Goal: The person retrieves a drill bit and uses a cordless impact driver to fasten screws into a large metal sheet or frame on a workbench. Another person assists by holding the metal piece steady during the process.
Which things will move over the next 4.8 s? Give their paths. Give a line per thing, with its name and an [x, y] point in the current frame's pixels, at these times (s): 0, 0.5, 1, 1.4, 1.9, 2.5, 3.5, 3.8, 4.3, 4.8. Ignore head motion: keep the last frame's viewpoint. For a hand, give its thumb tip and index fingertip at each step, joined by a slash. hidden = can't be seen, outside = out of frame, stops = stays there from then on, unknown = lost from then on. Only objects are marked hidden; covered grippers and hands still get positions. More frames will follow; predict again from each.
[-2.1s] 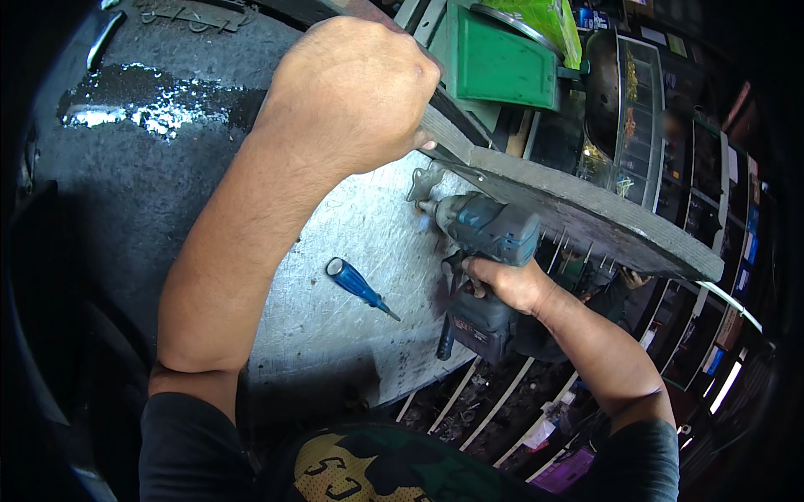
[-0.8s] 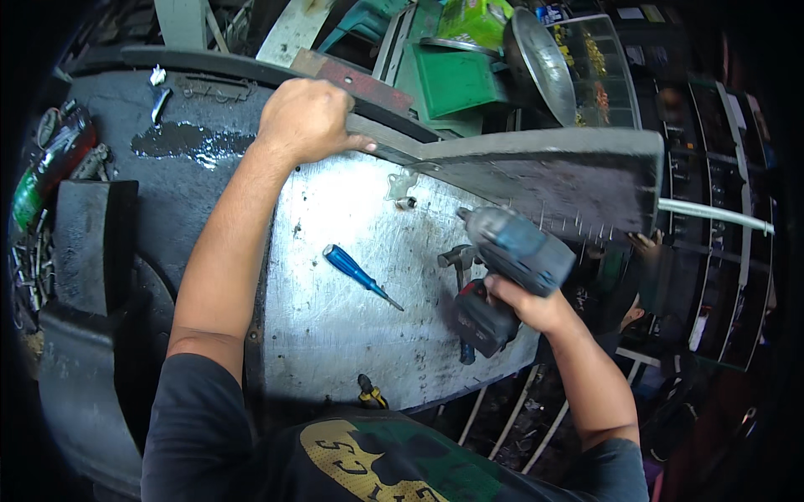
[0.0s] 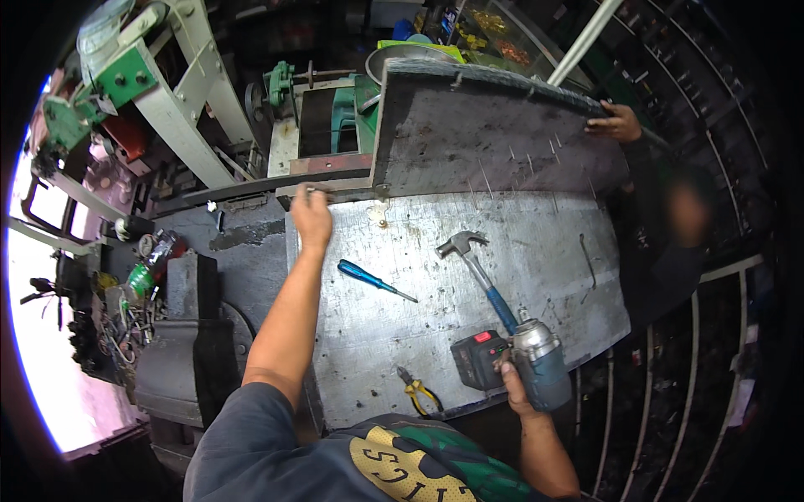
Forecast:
cordless impact driver: [521, 363] [518, 378] [514, 365] [513, 365] [477, 338] [493, 347] [487, 348] [518, 360] [520, 381] [520, 444]
silver socket bit: hidden hidden hidden hidden hidden hidden [408, 435] [404, 421] [441, 387] [473, 444]
left hand: [327, 191]/[323, 185] [437, 69]/[408, 46] [425, 70]/[400, 49] [415, 79]/[399, 57] [399, 66]/[391, 46] [397, 105]/[389, 75] [423, 438]/[412, 423] [415, 423]/[409, 406] [453, 397]/[447, 376] [478, 453]/[476, 436]
right hand: [503, 366]/[504, 356] [500, 378]/[503, 368] [492, 368]/[496, 355] [492, 368]/[500, 350] [459, 357]/[460, 341] [469, 357]/[475, 344] [472, 365]/[475, 351] [496, 370]/[500, 357] [501, 390]/[501, 380] [500, 459]/[499, 454]

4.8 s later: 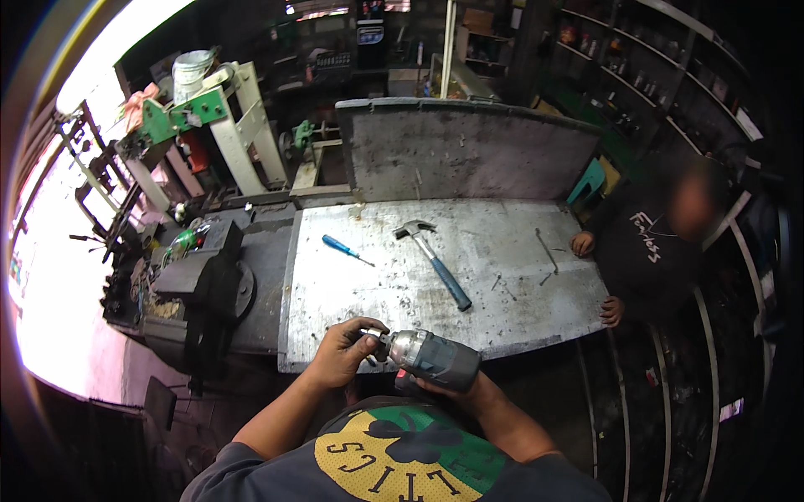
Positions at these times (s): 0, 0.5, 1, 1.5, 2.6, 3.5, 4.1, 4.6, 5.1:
cordless impact driver: [433, 360] [441, 376] [498, 390] [480, 405] [434, 293] [379, 203] stops
silver socket bit: [374, 333] [432, 340] [480, 345] [464, 357] [403, 267] [348, 193] stops
long screw: hidden hidden [463, 229] [463, 229] hidden [364, 213] [366, 218] [375, 220] [377, 219]
left hand: [375, 336]/[382, 333] [397, 340]/[387, 365] [335, 289]/[331, 282] [354, 270]/[351, 265] [348, 230]/[350, 221] [356, 210]/[358, 207] stops
right hand: [416, 381]/[405, 359] [421, 393]/[409, 381] [472, 406]/[473, 388] [452, 417]/[465, 394] [421, 296]/[424, 288] [368, 204]/[373, 207] stops

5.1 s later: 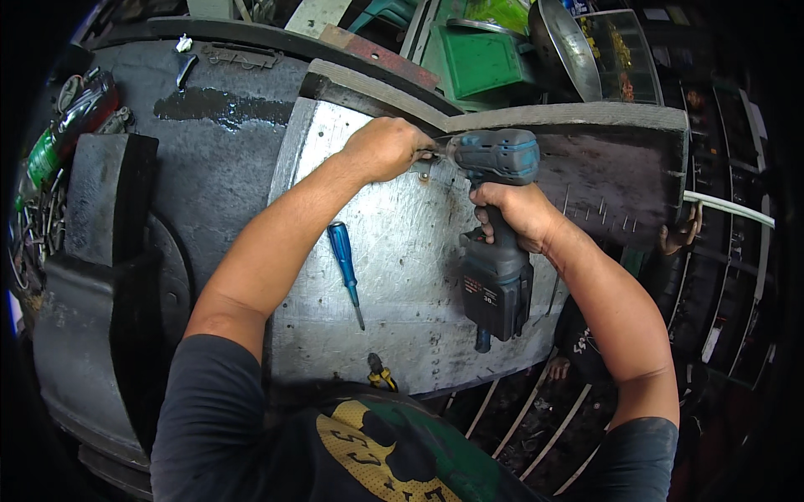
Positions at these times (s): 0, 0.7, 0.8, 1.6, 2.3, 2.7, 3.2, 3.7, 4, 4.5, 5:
left hand: [418, 155]/[426, 148] [413, 154]/[424, 146] [422, 143]/[433, 135] [526, 132]/[515, 120] [520, 131]/[511, 123] [523, 133]/[514, 125] [521, 132]/[511, 124] [519, 130]/[511, 127] [518, 131]/[511, 128] [516, 134]/[505, 128] [502, 123]/[490, 112]
right hand: [474, 196]/[476, 203] [465, 195]/[468, 200] [465, 195]/[468, 199] [465, 193]/[468, 197] [464, 199]/[468, 204] [465, 200]/[470, 206] [463, 201]/[469, 209] [463, 200]/[466, 208] [463, 201]/[467, 208] stops

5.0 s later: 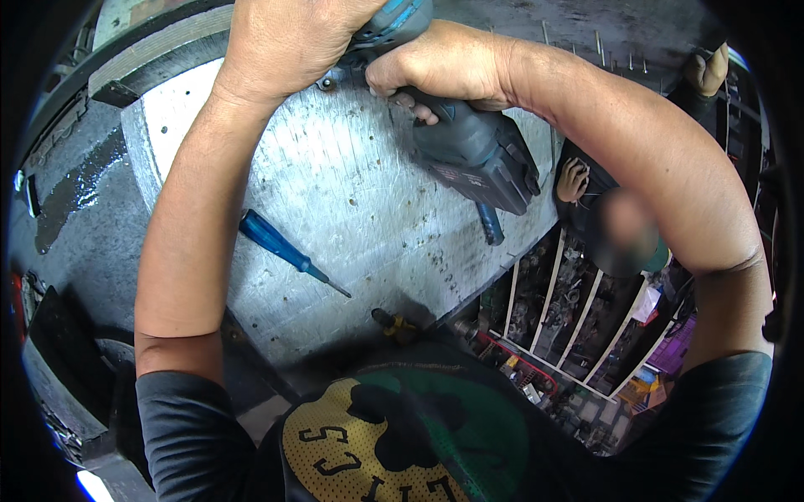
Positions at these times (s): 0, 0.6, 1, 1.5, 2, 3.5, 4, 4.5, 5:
cordless impact driver: [450, 115] [442, 109] [444, 107] [441, 105] [466, 118] [529, 367] [532, 359] [560, 331] [581, 292]
silver socket bit: hidden hidden hidden hidden hidden [557, 349] [555, 340] [575, 316] [592, 277]
right hand: [380, 95]/[390, 101] [376, 95]/[387, 97] [379, 94]/[389, 97] [376, 92]/[385, 98] [372, 91]/[381, 92] [501, 365]/[511, 354] [516, 353]/[522, 346] [553, 312]/[554, 305] [573, 269]/[572, 261]

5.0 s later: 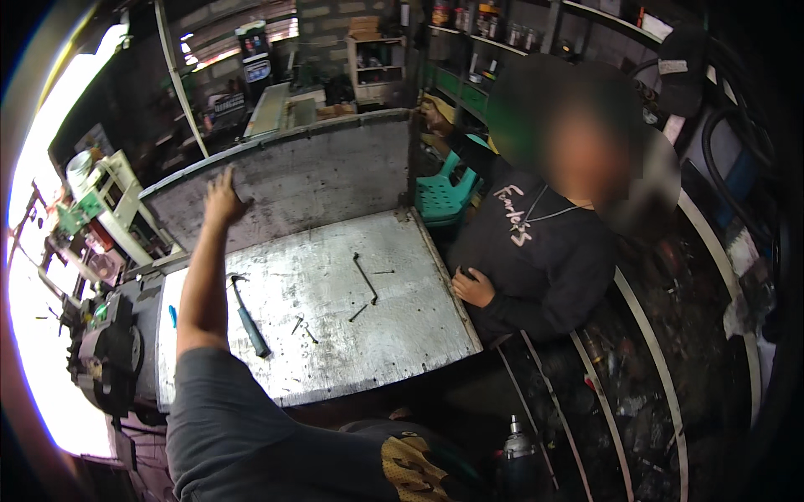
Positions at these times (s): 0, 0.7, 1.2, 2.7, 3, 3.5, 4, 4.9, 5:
cordless impact driver: [518, 462] [433, 363] [311, 332] [310, 359] stops
silver socket bit: [514, 424] [390, 335] [281, 295] stops
long dark screw: [310, 335] [310, 335] hidden hidden hidden hidden hidden [302, 327] [325, 282]
left hand: [251, 203]/[232, 169] outside outside [284, 417]/[242, 424] [373, 384]/[342, 376] [396, 394]/[377, 387] [407, 390]/[386, 382] [451, 450]/[432, 454] [450, 459]/[432, 463]
right hand: [508, 426]/[510, 416] [419, 367]/[410, 357] [299, 339]/[291, 329] [402, 221]/[396, 212] [404, 221]/[394, 215] [399, 228]/[396, 212] [401, 228]/[405, 216] [308, 327]/[300, 330] [324, 291]/[318, 288]

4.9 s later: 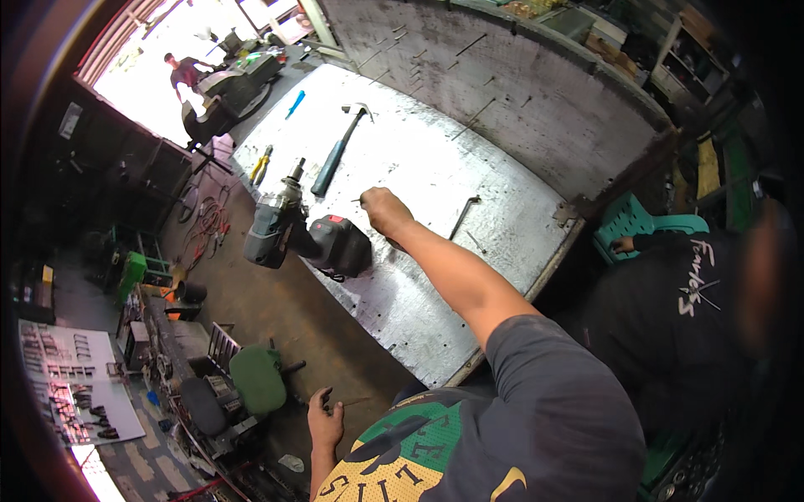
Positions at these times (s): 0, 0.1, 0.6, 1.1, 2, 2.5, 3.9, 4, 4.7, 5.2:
long dark screw: [361, 202] [416, 187] [586, 225] hidden hidden hidden hidden hidden hidden hidden
left hand: [340, 405]/[329, 390] [334, 406]/[324, 392] [379, 332]/[375, 332] [379, 328]/[370, 339] [379, 330]/[370, 335] [375, 328]/[368, 341] [378, 329]/[368, 334] [375, 328]/[365, 332] [389, 326]/[374, 328] [396, 328]/[393, 327]
right hand: [375, 206]/[368, 202] [419, 192]/[418, 184] [594, 224]/[598, 222] [573, 192]/[573, 187] [568, 185]/[570, 181] [574, 211]/[573, 206] [582, 205]/[583, 198] [584, 201]/[585, 193] [605, 187]/[606, 184] [537, 206]/[534, 201]

